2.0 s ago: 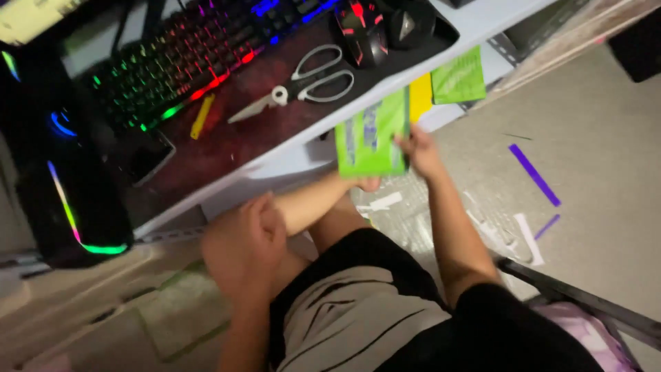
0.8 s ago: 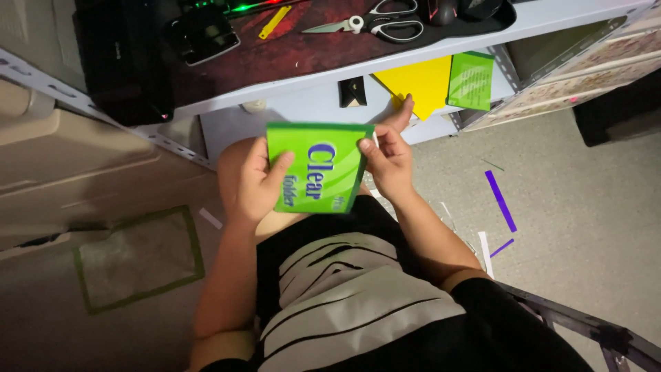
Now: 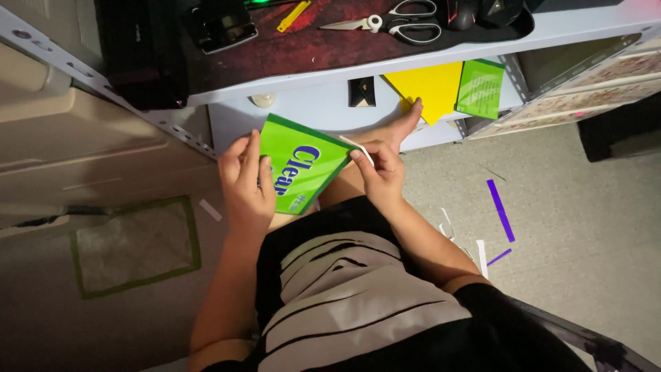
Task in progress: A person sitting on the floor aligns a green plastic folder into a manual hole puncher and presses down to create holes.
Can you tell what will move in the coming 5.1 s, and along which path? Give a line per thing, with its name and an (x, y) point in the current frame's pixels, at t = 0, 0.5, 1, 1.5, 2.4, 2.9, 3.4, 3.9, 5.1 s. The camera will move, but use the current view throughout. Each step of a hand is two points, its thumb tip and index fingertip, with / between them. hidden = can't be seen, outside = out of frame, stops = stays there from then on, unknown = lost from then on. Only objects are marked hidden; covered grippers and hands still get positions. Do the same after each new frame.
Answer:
green plastic folder with 'Clear folder' label: (302, 165) (303, 171) (305, 178) (291, 183) (317, 161) (328, 178) (337, 189) (351, 196) (376, 201)
thin white paper strip: (358, 147) (358, 154) (363, 155) (366, 93) (347, 44) stops
left hand: (266, 159)/(259, 134) (271, 160)/(260, 134) (286, 164)/(269, 158) (249, 165)/(253, 178) (288, 198)/(287, 183) (302, 209)/(302, 205) unknown
right hand: (354, 152)/(356, 148) (354, 157)/(357, 154) (357, 158)/(361, 155) (377, 95)/(369, 101) (379, 139)/(378, 123) (360, 159)/(371, 135) (360, 154)/(366, 141) (364, 157)/(362, 149) (398, 161)/(387, 146)

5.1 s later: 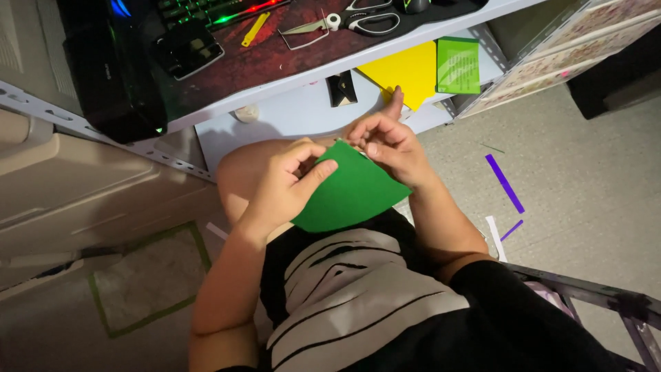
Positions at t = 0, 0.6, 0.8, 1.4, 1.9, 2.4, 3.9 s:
green plastic folder with 'Clear folder' label: (349, 190) (340, 188) (332, 179) (320, 171) (323, 166) (343, 182) (353, 193)
left hand: (340, 167)/(334, 164) (325, 150)/(321, 151) (305, 142)/(299, 140) (290, 141)/(284, 140) (288, 144)/(280, 140) (344, 149)/(348, 127) (358, 157)/(357, 149)
right hand: (364, 148)/(352, 135) (353, 148)/(346, 144) (367, 143)/(352, 138) (357, 149)/(357, 136) (364, 129)/(372, 121) (352, 150)/(352, 144) (361, 154)/(373, 134)

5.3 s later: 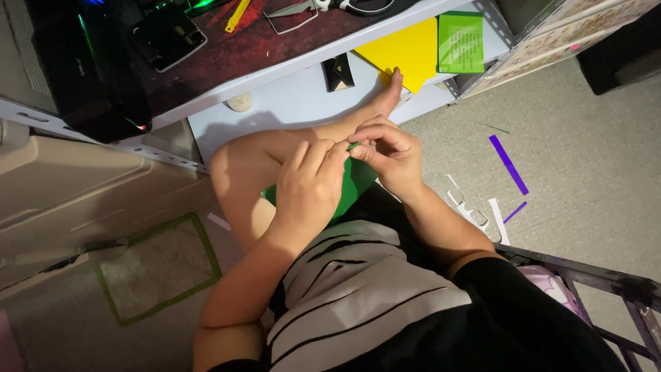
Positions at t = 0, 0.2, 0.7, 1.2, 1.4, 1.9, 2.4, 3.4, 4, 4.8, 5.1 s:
green plastic folder with 'Clear folder' label: (346, 186) (348, 186) (348, 189) (352, 187) (356, 166) (345, 167) (343, 172) (337, 181) (336, 180) (322, 181) (317, 192)
left hand: (343, 152)/(343, 145) (346, 151)/(343, 148) (343, 153)/(339, 158) (335, 158)/(331, 167) (314, 154)/(310, 148) (339, 166)/(331, 147) (347, 159)/(341, 157) (324, 164)/(313, 149) (313, 178)/(305, 156) (301, 179)/(287, 180) (311, 181)/(299, 183)
right hand: (345, 151)/(349, 138) (347, 148)/(349, 140) (350, 147)/(348, 146) (364, 141)/(363, 142) (405, 120)/(403, 119) (388, 137)/(385, 136) (370, 150)/(366, 149) (383, 129)/(382, 131) (381, 129)/(381, 130) (351, 152)/(348, 141) (324, 176)/(315, 162)

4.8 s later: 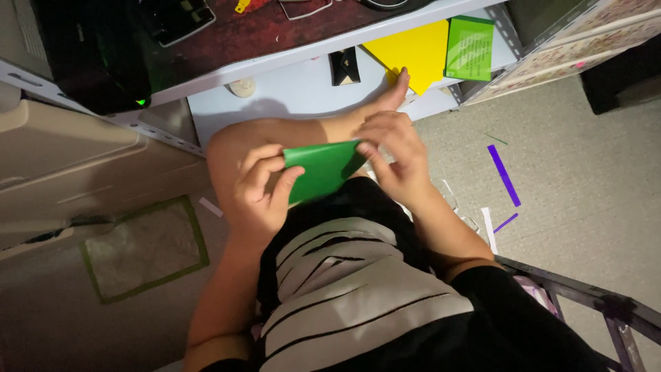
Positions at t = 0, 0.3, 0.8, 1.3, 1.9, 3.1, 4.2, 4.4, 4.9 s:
green plastic folder with 'Clear folder' label: (324, 170) (318, 182) (315, 186) (317, 192) (317, 185) (306, 175) (305, 187) (304, 183) (287, 157)
left hand: (303, 167)/(289, 166) (313, 170)/(301, 171) (316, 170)/(306, 172) (321, 173)/(301, 161) (298, 153)/(294, 151) (264, 136)/(267, 141) (294, 133)/(283, 139) (293, 127)/(286, 133) (241, 97)/(242, 108)
right hand: (356, 144)/(355, 132) (328, 166)/(320, 151) (325, 170)/(318, 160) (322, 172)/(316, 165) (320, 155)/(315, 153) (332, 127)/(328, 124) (305, 135)/(311, 136) (301, 127)/(309, 130) (296, 102)/(288, 84)

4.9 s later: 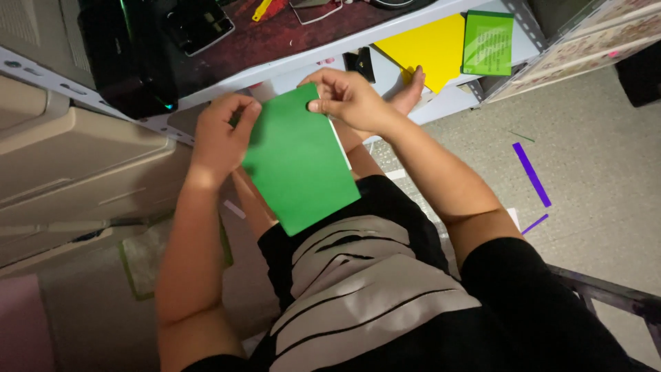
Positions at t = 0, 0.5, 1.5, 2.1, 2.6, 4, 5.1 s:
green plastic folder with 'Clear folder' label: (299, 159) (286, 135) (277, 169) (280, 165) (278, 163) (271, 164) (299, 174)
left hand: (255, 104)/(257, 113) (231, 102)/(231, 113) (217, 180)/(223, 185) (224, 183)/(233, 185) (222, 181)/(231, 183) (238, 166)/(242, 168) (250, 155)/(245, 154)
right hand: (307, 106)/(299, 90) (291, 103)/(284, 82) (323, 146)/(318, 132) (322, 137)/(324, 136) (316, 139)/(322, 135) (300, 139)/(296, 106) (325, 119)/(326, 106)

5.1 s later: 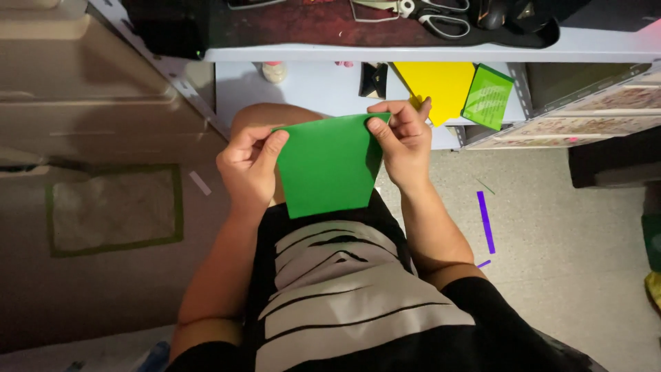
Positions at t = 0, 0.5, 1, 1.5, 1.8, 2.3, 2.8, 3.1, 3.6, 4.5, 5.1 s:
green plastic folder with 'Clear folder' label: (328, 165) (341, 146) (330, 153) (280, 129) (260, 125) (254, 123) (251, 124) (250, 125) (246, 133) (284, 150) (282, 140)
left hand: (283, 132)/(277, 129) (318, 158)/(316, 152) (309, 186)/(309, 192) (272, 179)/(270, 184) (262, 190)/(260, 194) (264, 184)/(243, 173) (260, 182)/(237, 167) (261, 183)/(240, 166) (272, 185)/(237, 164) (244, 154)/(234, 142) (234, 158)/(251, 165)
right hand: (373, 119)/(376, 107) (366, 135)/(368, 127) (372, 146)/(371, 148) (326, 155)/(343, 126) (310, 164)/(320, 135) (296, 158)/(304, 138) (294, 156)/(300, 149) (284, 165)/(293, 144) (295, 161)/(306, 134) (333, 134)/(340, 121) (329, 144)/(333, 129)

